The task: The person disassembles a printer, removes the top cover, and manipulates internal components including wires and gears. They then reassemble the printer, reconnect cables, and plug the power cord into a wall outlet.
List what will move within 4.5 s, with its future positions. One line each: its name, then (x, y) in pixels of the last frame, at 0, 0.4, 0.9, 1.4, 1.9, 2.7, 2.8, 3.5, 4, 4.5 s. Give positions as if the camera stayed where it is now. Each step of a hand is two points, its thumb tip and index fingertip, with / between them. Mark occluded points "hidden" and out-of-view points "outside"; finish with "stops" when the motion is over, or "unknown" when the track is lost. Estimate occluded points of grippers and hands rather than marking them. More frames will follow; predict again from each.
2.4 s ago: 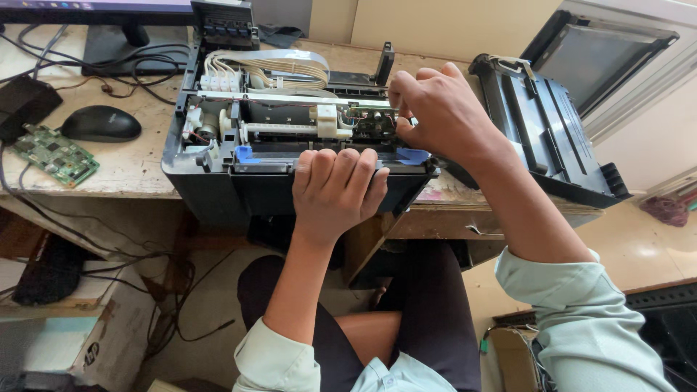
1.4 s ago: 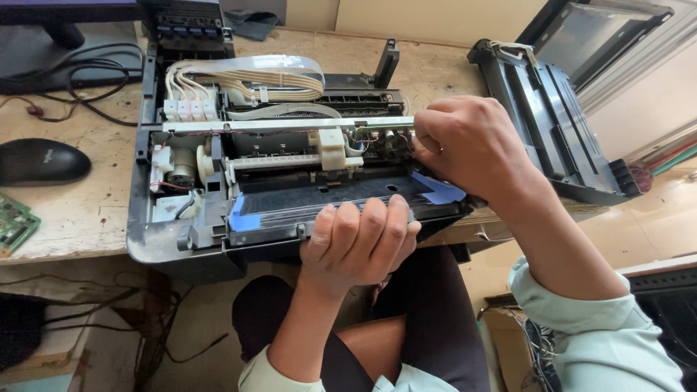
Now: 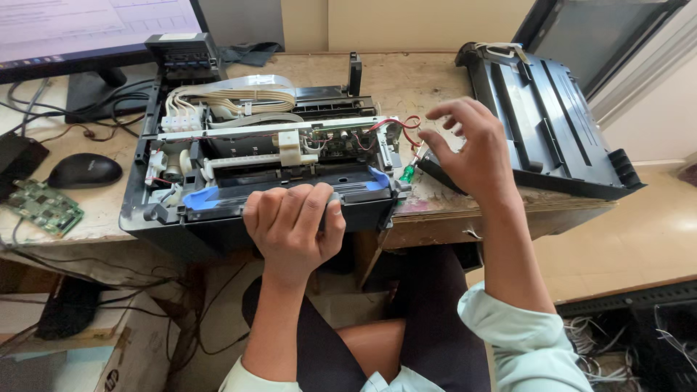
open printer body: (261, 152) (272, 149) (266, 162) (266, 182) (267, 176) (258, 175) (258, 175) (258, 175) (276, 177) (264, 174)
black power supply box: (438, 172) (438, 172) (438, 172) (438, 172) (445, 165) (402, 232) (405, 225) (411, 219) (407, 212) (397, 210)
green-handled screwdriver: (411, 169) (411, 169) (411, 169) (411, 169) (411, 169) (411, 169) (411, 169) (456, 173) (474, 205) (474, 205)
thin metal rod: hidden (419, 131) (419, 131) (419, 131) (419, 131) (419, 131) (419, 131) (457, 160) (504, 241) (504, 241)
left hand: (334, 197)/(326, 188) (332, 192)/(325, 192) (337, 191)/(327, 189) (333, 204)/(324, 202) (327, 205)/(317, 205) (421, 277)/(411, 235) (426, 271)/(415, 237) (427, 260)/(409, 228) (420, 250)/(363, 228) (417, 232)/(375, 220)
right hand: (416, 137)/(430, 117) (431, 150)/(436, 128) (369, 129)/(372, 125) (378, 130)/(382, 100) (444, 184)/(461, 154) (444, 212)/(418, 219) (429, 212)/(426, 195) (469, 201)/(452, 176) (421, 208)/(411, 183) (412, 184)/(406, 164)

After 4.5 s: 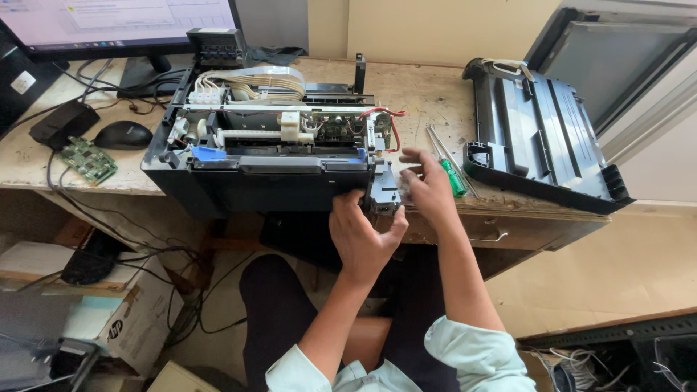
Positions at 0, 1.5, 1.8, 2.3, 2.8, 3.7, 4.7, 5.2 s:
open printer body: (270, 133) (300, 166) (308, 156) (325, 104) (330, 107) (328, 94) (333, 97) (335, 97)
black power supply box: (384, 187) (376, 254) (382, 245) (320, 183) (292, 209) (277, 204) (259, 180) (269, 191)
left hand: (399, 208)/(361, 190) (391, 282)/(355, 245) (393, 268)/(358, 235) (311, 192)/(284, 157) (261, 160)/(241, 134) (292, 217)/(255, 194) (267, 196)/(246, 190) (260, 193)/(242, 177)
right hand: (408, 174)/(404, 156) (416, 107)/(408, 106) (429, 96)/(422, 100) (430, 94)/(430, 95) (395, 128)/(410, 114) (399, 134)/(434, 111) (401, 143)/(411, 133) (403, 145)/(411, 134)

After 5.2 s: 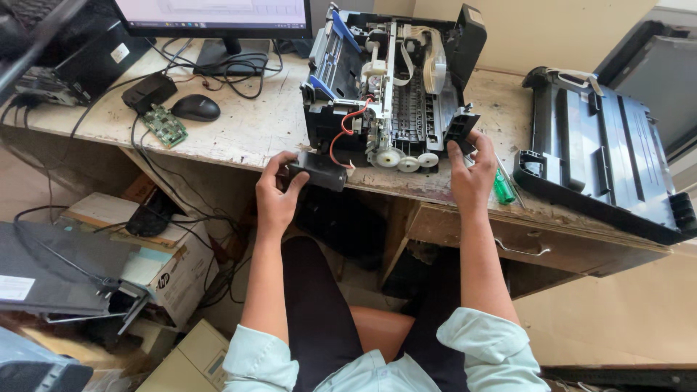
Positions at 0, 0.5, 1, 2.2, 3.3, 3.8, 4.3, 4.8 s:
black printer top cover: (597, 150) (597, 150) (597, 150) (589, 143) (608, 166) (604, 173) (693, 102) (528, 8)
black power supply box: (319, 171) (330, 147) (312, 142) (305, 137) stops
left hand: (310, 172)/(295, 155) (324, 157)/(301, 148) (308, 144)/(289, 124) (371, 200)/(358, 194) (588, 189)/(533, 171) (586, 198)/(535, 180) (556, 50)/(515, 42) outside
right hand: (451, 143)/(461, 133) (450, 145)/(460, 134) (433, 151)/(449, 142) (662, 200)/(659, 207) (611, 221)/(589, 221) (604, 211)/(593, 209) (672, 209)/(686, 189) (621, 33)/outside

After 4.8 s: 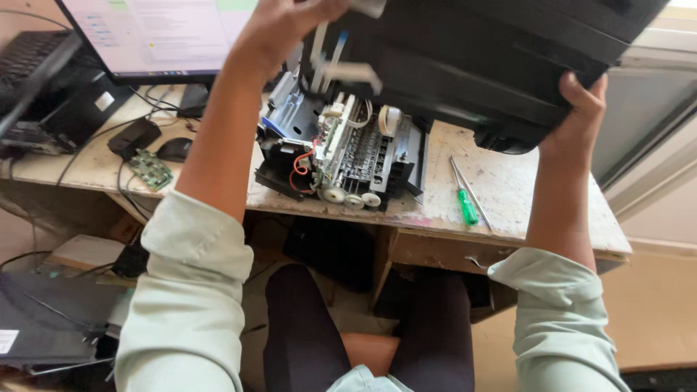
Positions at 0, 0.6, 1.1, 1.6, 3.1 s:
open printer body: (348, 152) (348, 152) (348, 152) (355, 133) (350, 108)
black printer top cover: (479, 60) (282, 42) (259, 32) (282, 27) (274, 39)
left hand: (327, 14)/outside (293, 92)/(249, 83) (273, 90)/(228, 85) (269, 76)/(228, 58) (248, 75)/(210, 53)
right hand: (561, 82)/(580, 43) outside (428, 87)/(450, 36) (412, 111)/(443, 69) (368, 19)/(366, 8)

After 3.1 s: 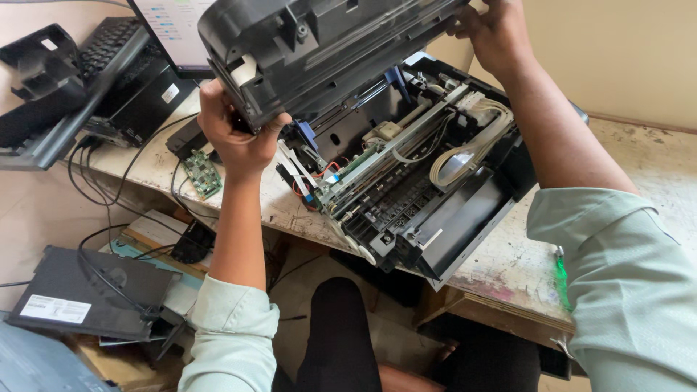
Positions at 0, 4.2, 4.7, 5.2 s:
black printer top cover: (332, 52) (331, 66) (317, 80) (314, 83)
left hand: (291, 118)/(248, 86) (294, 104)/(265, 76) (300, 120)/(273, 91) (305, 118)/(275, 93)

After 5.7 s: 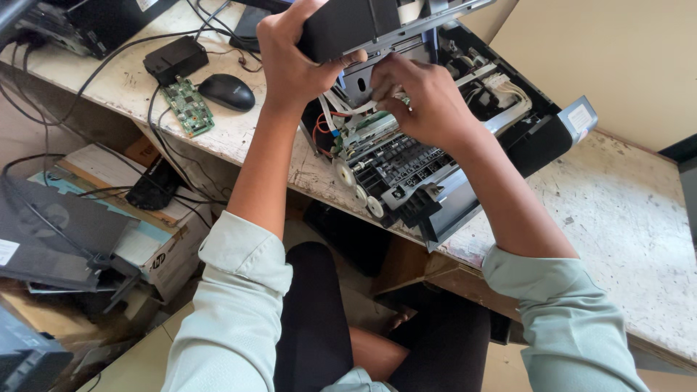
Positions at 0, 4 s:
right hand: (388, 101)/(378, 82) (386, 112)/(411, 109)

